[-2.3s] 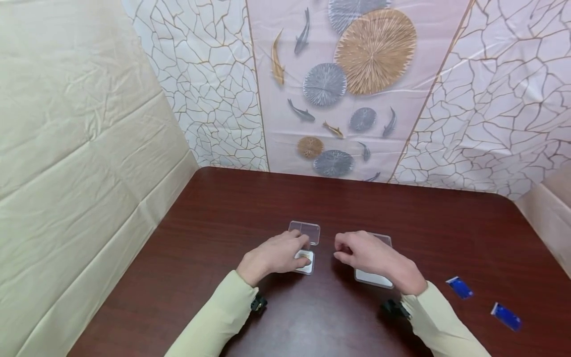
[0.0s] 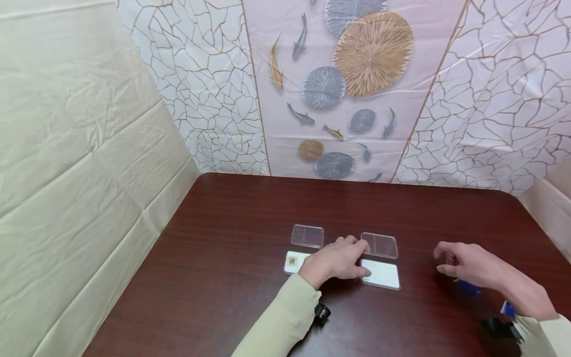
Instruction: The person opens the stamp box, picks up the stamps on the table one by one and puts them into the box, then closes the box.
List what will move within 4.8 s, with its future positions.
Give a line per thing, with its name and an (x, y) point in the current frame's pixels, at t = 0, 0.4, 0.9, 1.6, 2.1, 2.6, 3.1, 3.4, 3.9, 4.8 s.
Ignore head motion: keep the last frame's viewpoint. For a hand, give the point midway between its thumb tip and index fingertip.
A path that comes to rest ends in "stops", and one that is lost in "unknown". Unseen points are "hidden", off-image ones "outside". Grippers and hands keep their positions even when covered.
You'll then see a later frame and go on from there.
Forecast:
blue stamp: (469, 288) (469, 288) (469, 288) (465, 283) (464, 283) (465, 284) (459, 275) (454, 272) (436, 263) (411, 259)
right hand: (439, 264) (453, 269) (462, 276) (467, 282) (466, 279) (468, 276) (459, 271) (453, 269) (435, 260) (414, 259)

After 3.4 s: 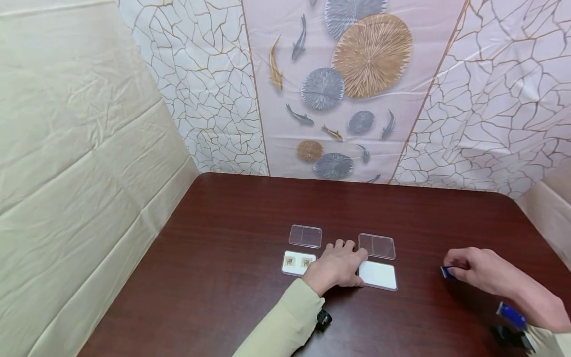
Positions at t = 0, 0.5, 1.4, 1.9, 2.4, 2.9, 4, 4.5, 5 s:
blue stamp: (451, 273) (433, 264) (408, 260) (398, 258) (387, 260) (376, 266) (369, 267) stops
right hand: (449, 270) (432, 262) (411, 260) (400, 258) (387, 262) (377, 266) (372, 251) (369, 252) (366, 247)

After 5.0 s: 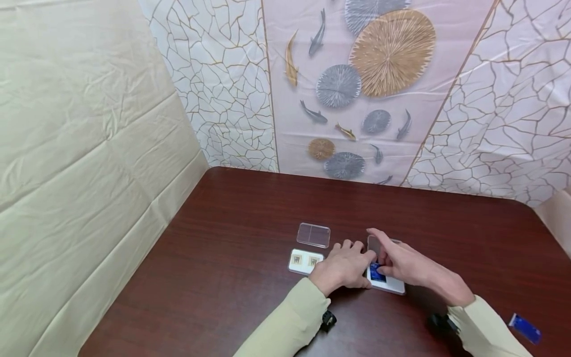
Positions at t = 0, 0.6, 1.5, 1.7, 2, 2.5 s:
right hand: (376, 249) (378, 252) (405, 257) (412, 259) (422, 261) (438, 265)

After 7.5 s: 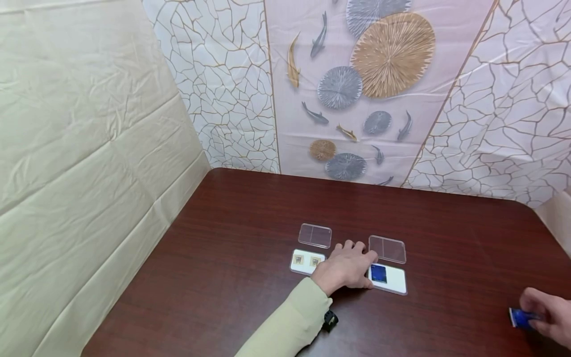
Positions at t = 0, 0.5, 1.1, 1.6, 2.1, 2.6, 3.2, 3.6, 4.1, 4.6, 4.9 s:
blue stamp: hidden hidden (504, 296) (479, 285) (456, 275) (437, 270) (419, 270) (413, 275) (403, 278) (397, 278) (397, 277)

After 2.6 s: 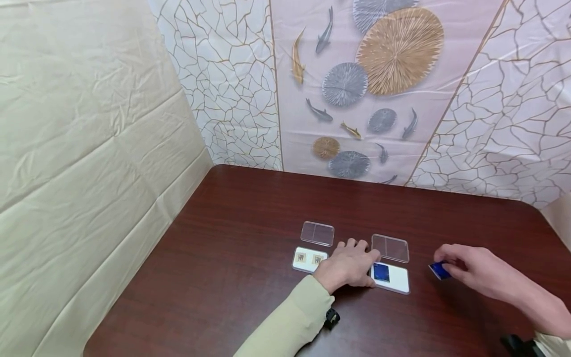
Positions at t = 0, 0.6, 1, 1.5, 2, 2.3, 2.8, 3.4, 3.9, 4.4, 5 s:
blue stamp: (441, 270) (423, 269) (416, 275) (407, 278) (401, 277) stops
left hand: (381, 273) (381, 273) (381, 273) (381, 273) (381, 273) (380, 274) (381, 273) (381, 271) (386, 261) (384, 248) (385, 248)
right hand: (443, 265) (423, 264) (417, 267) (408, 270) (401, 269) (398, 268) (400, 268) (400, 266) (406, 262) (409, 252) (402, 250)

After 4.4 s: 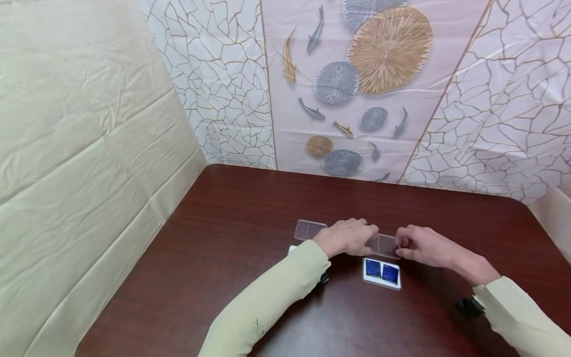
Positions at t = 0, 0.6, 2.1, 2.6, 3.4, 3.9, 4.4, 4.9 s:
clear plastic box lid: (382, 245) (382, 244) (388, 247) (393, 252) (390, 268) (388, 272) stops
left hand: (377, 245) (378, 245) (383, 246) (387, 253) (383, 268) stops
right hand: (401, 249) (394, 247) (392, 249) (395, 257) (392, 270) (389, 272) stops

